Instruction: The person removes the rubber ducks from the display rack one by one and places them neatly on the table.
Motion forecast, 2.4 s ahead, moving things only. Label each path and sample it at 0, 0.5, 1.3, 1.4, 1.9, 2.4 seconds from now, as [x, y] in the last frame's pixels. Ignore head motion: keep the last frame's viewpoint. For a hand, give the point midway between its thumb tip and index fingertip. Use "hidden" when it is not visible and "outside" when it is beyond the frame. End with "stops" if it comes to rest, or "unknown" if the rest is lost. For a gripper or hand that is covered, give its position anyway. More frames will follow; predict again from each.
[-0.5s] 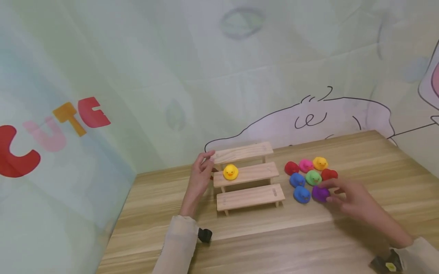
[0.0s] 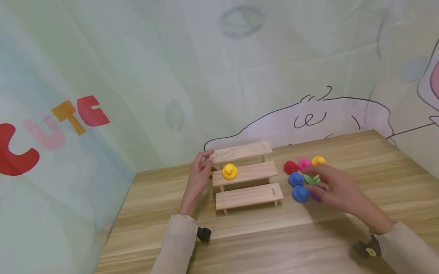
yellow rubber duck: [230, 172] [230, 172] [240, 167] [247, 167] [295, 165] [333, 177]
right hand: [295, 180] [236, 167] [229, 167] [236, 166] [287, 166] [323, 178]

